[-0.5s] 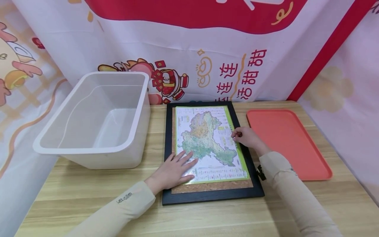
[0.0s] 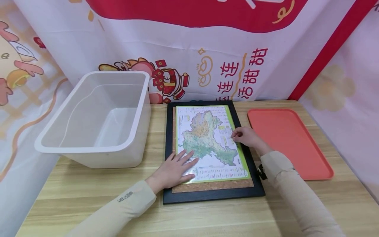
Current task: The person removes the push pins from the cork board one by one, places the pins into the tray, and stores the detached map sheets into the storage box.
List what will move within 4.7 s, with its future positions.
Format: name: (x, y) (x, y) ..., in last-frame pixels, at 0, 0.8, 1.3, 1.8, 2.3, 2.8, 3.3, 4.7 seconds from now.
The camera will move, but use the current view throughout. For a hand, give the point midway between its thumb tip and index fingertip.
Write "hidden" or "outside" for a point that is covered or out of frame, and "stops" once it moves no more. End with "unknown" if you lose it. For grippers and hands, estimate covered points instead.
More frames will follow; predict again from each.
small metal push pin: (232, 137) (240, 130) (253, 124) (264, 123) (274, 125) (279, 129) (281, 133) (280, 137)
right hand: (230, 138) (237, 129) (250, 121) (261, 119) (270, 122) (276, 126) (278, 130) (277, 134)

